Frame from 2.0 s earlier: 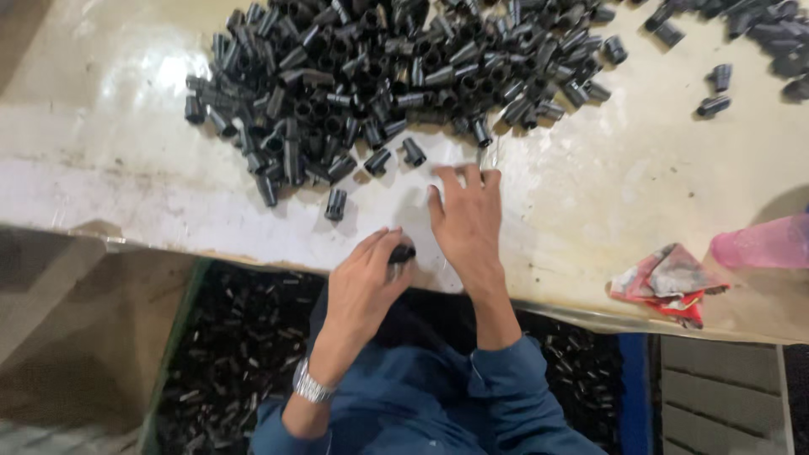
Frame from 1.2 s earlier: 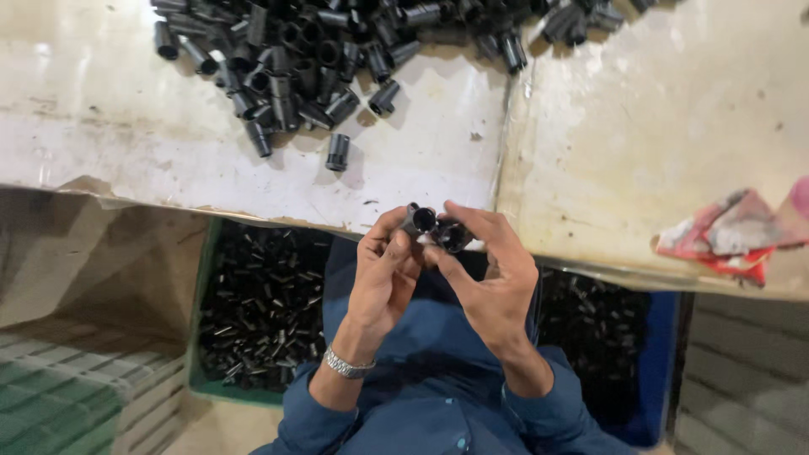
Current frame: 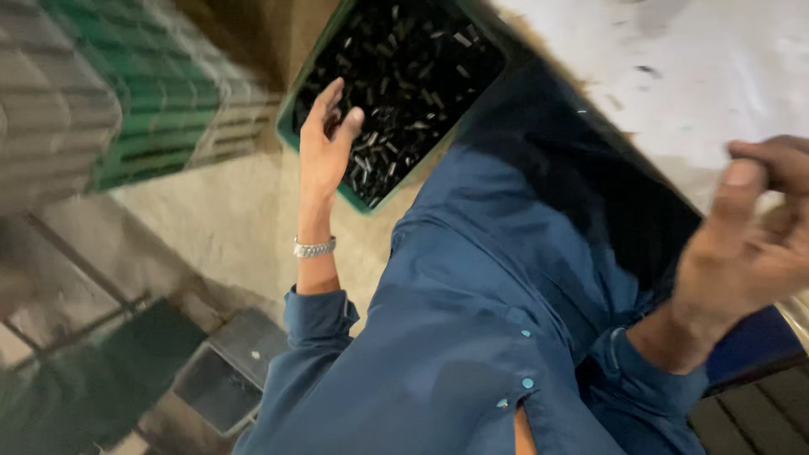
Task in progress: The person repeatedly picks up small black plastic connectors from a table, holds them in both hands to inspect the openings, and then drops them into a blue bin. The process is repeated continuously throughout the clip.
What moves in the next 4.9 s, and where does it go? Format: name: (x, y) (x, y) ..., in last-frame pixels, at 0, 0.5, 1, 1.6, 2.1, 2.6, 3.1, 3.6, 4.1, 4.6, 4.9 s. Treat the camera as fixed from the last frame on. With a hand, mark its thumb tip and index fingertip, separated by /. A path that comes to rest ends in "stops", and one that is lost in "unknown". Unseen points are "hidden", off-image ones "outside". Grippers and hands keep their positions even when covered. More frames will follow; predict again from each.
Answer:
black plastic connector: (738, 212) (785, 190) outside outside outside outside (783, 272) (790, 259) (783, 268) (777, 270) (771, 276)
black plastic connector: outside outside outside outside (805, 14) stops
black plastic connector: outside outside outside hidden hidden (680, 74) (659, 191) (666, 194) (652, 187) (657, 197) (663, 202)
left hand: (357, 115)/(341, 82) (571, 8)/outside (772, 72)/outside outside outside (761, 121)/outside (704, 239)/(744, 186) (710, 224)/(749, 194) (702, 201)/(740, 200) (696, 212)/(737, 207) (711, 230)/(755, 215)
right hand: (713, 164)/(713, 160) outside/(786, 139) (780, 137)/outside outside outside (801, 184)/outside (723, 255)/outside (736, 261)/outside (722, 268)/outside (711, 270)/outside (707, 274)/outside

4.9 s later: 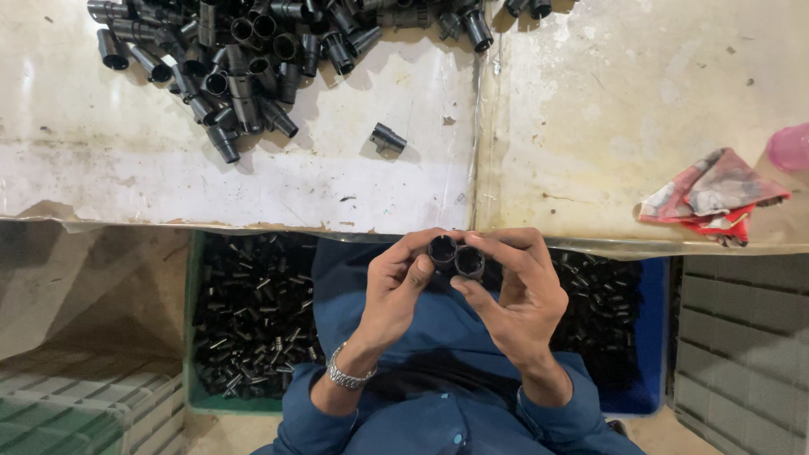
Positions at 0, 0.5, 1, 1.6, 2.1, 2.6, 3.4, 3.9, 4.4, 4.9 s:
black plastic connector: (469, 262) (483, 267) (484, 257) (487, 256) (483, 292) (563, 338) hidden hidden hidden hidden
black plastic connector: (441, 250) (453, 259) (451, 256) (459, 258) (450, 276) (511, 321) hidden hidden hidden hidden
left hand: (428, 262)/(451, 233) (450, 280)/(445, 244) (439, 264)/(445, 244) (438, 261)/(449, 240) (424, 264)/(428, 254) (489, 322)/(495, 304) (519, 358)/(528, 346) (347, 342)/(348, 330) (349, 290)/(342, 276) (415, 269)/(414, 237)
right hand: (456, 283)/(479, 242) (463, 278)/(496, 251) (462, 277)/(486, 239) (466, 278)/(472, 234) (442, 300)/(460, 252) (543, 344)/(553, 313) (670, 309)/(693, 296) outside (266, 72)/(291, 22) (199, 7)/outside

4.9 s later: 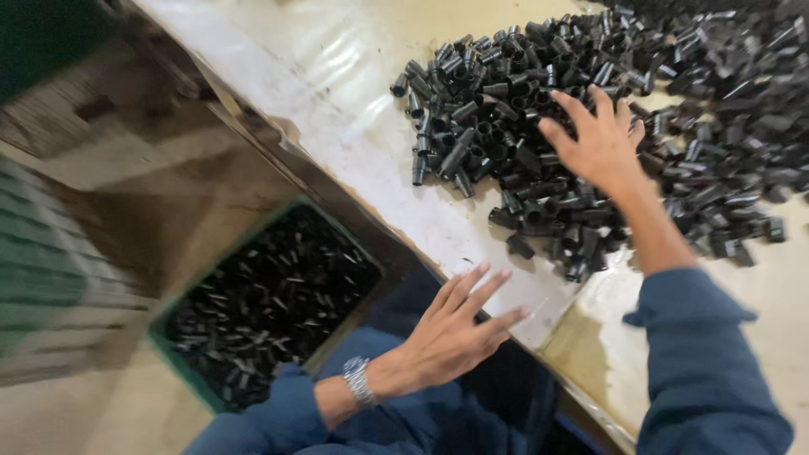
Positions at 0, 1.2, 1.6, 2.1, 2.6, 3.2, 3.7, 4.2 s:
black plastic connector: hidden hidden hidden hidden hidden (586, 311) (607, 347) (552, 364)
black plastic connector: hidden hidden (506, 245) (512, 268) (505, 247) (519, 243) (513, 259) (513, 259)
left hand: (500, 338)/(523, 313) (511, 256)/(511, 239) (525, 259)/(534, 237) (534, 269)/(533, 249) (528, 253)/(535, 234) (523, 254)/(542, 238) (549, 269)/(562, 262) outside
right hand: (520, 114)/(541, 73) (561, 269)/(575, 221) (537, 319)/(545, 285) (548, 313)/(558, 295) (558, 331)/(553, 298) (576, 324)/(604, 307) (590, 349)/(623, 334) (541, 373)/(572, 355)

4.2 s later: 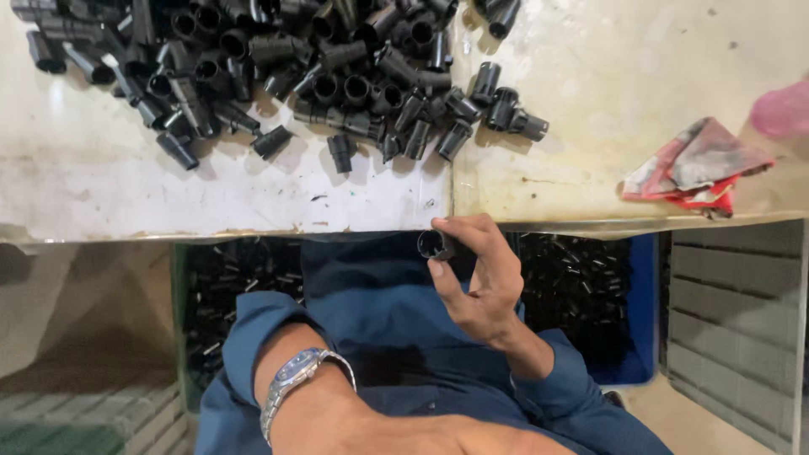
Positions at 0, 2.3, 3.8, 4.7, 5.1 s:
black plastic connector: (435, 244) (438, 255) (452, 159) (444, 148) (452, 146)
black plastic connector: hidden hidden hidden (341, 125) (321, 112)
right hand: (434, 258)/(445, 222) (438, 269)/(447, 233) (440, 171)/(461, 136) (437, 165)/(452, 125) (442, 167)/(458, 126)

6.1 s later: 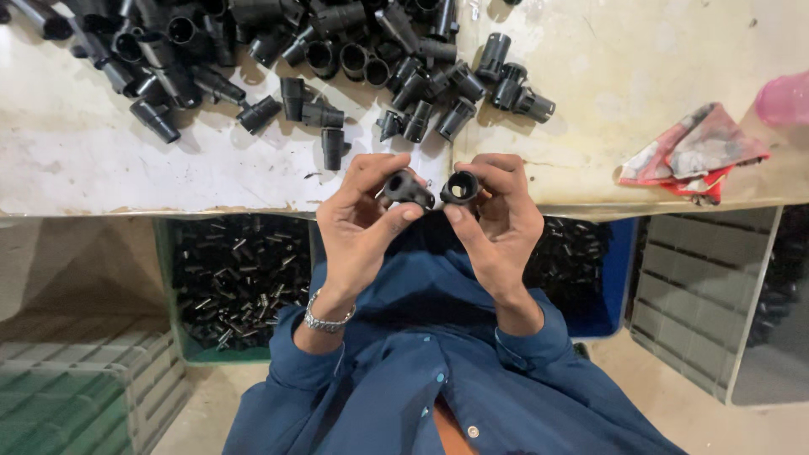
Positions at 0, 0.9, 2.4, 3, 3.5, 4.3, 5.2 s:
black plastic connector: (460, 188) (454, 172) (477, 212) (487, 207) (474, 206) (465, 217) (474, 206)
black plastic connector: (404, 190) (424, 175) (449, 198) (456, 200) (446, 193) (423, 204) (444, 194)
left hand: (423, 212)/(406, 161) (418, 184)/(422, 170) (451, 219)/(465, 178) (456, 225)/(467, 181) (448, 221)/(458, 174) (430, 221)/(430, 186) (449, 222)/(457, 174)
right hand: (449, 205)/(465, 167) (439, 192)/(462, 157) (457, 226)/(492, 181) (462, 222)/(494, 186) (447, 222)/(482, 181) (452, 239)/(475, 194) (462, 220)/(486, 184)

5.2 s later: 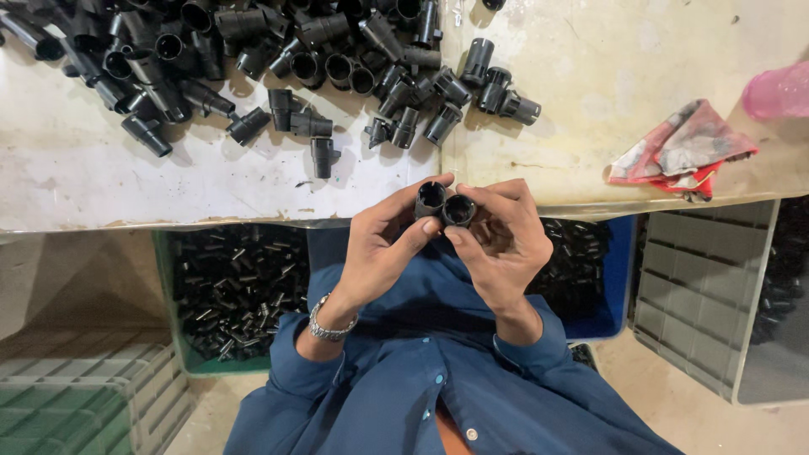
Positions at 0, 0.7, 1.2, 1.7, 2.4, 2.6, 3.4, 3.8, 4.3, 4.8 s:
black plastic connector: (430, 198) (430, 200) (420, 204) (420, 209) (432, 211) (439, 215) (467, 208) (467, 233) hidden hidden
left hand: (435, 226)/(441, 178) (435, 226)/(439, 179) (430, 229)/(429, 179) (426, 230)/(428, 179) (429, 230)/(430, 174) (431, 236)/(434, 179) (454, 242)/(450, 182) (452, 262)/(439, 192) (496, 242)/(511, 230) (436, 208)/(447, 192)
right hand: (448, 224)/(470, 187) (458, 218)/(468, 183) (450, 219)/(458, 182) (441, 224)/(454, 182) (436, 224)/(451, 179) (440, 231)/(445, 185) (473, 222)/(483, 191) (481, 261)/(502, 226) (641, 268)/(664, 267) (494, 127)/(511, 68)

